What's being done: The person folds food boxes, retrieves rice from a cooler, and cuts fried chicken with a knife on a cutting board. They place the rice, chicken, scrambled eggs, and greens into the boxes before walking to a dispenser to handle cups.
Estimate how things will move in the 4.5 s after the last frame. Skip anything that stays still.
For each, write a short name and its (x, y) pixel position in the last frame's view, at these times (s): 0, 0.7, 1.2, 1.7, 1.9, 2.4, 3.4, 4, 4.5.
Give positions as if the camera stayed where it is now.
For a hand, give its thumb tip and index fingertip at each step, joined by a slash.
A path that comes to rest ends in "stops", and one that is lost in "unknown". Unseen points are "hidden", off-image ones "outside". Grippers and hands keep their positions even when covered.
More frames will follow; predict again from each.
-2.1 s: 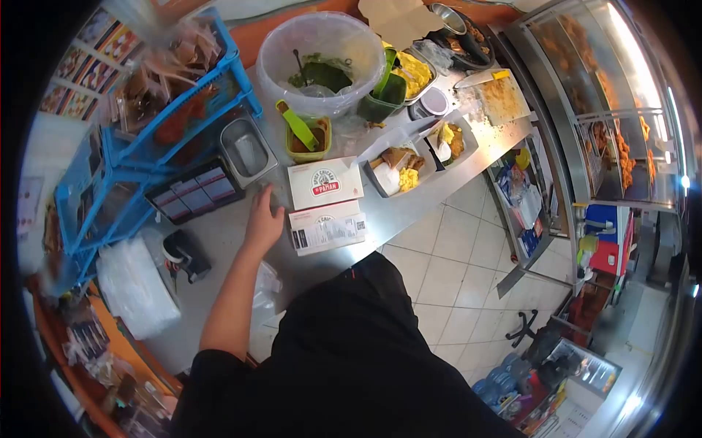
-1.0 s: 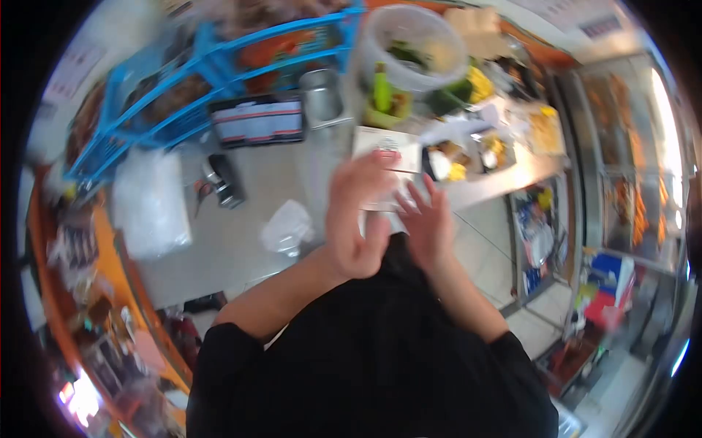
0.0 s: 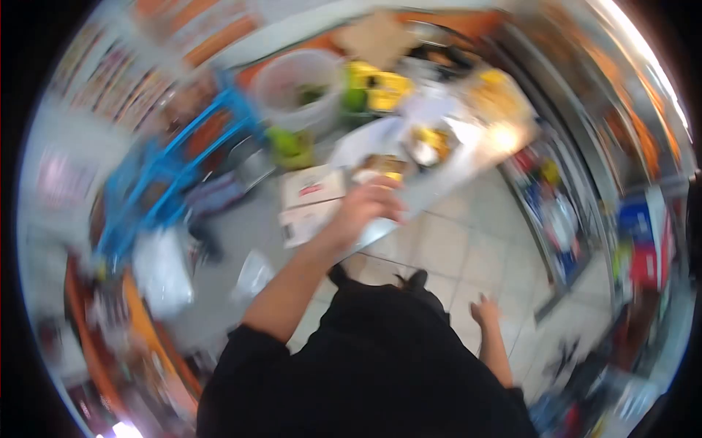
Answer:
left hand: (384, 210)/(395, 189) (270, 363)/(259, 352) (245, 340)/(220, 316) (247, 340)/(223, 315) (247, 339)/(224, 314) (255, 337)/(227, 315) (246, 335)/(220, 319) (522, 297)/(521, 287) (611, 330)/(608, 333)
right hand: (472, 299)/(477, 293) (372, 262)/(362, 230) (345, 255)/(342, 221) (321, 254)/(322, 219) (326, 254)/(331, 219) (366, 277)/(370, 230) (361, 269)/(363, 242) (533, 371)/(529, 369) (542, 387)/(540, 387)

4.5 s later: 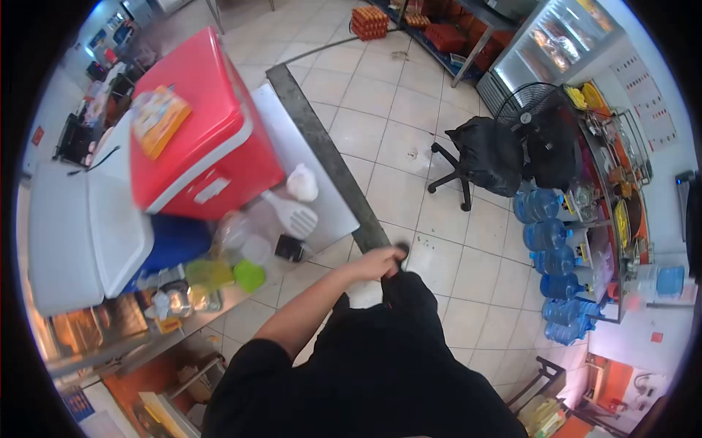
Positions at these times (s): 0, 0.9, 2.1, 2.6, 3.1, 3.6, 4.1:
left hand: (388, 258)/(396, 256) (315, 111)/(317, 116) (162, 63)/(161, 68) (130, 81)/(132, 86) (110, 63)/(111, 62) (113, 63)/(114, 63) (115, 52)/(114, 54)
right hand: (450, 359)/(450, 356) (421, 42)/(419, 43) (217, 30)/(220, 32) (158, 37)/(160, 37) (165, 55)/(167, 56) (130, 37)/(130, 37) (115, 61)/(114, 63)

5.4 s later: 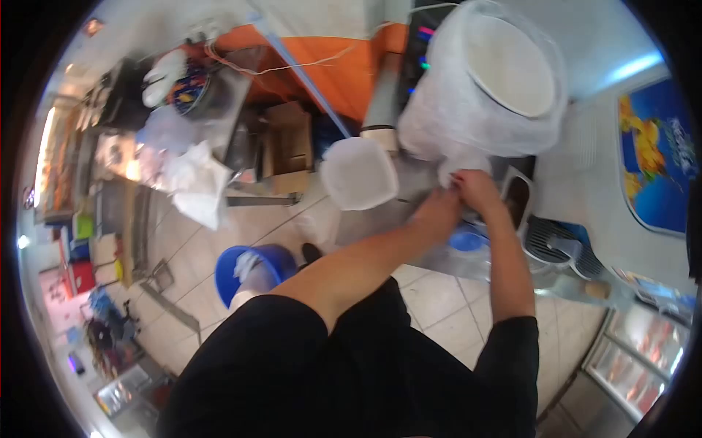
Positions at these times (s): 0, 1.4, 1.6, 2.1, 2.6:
white divided plastic bowl insert: (462, 171) hidden (185, 278) (185, 252) (177, 273)
blue and white paper bowl: (509, 66) (509, 66) (520, 35) (603, 58) outside

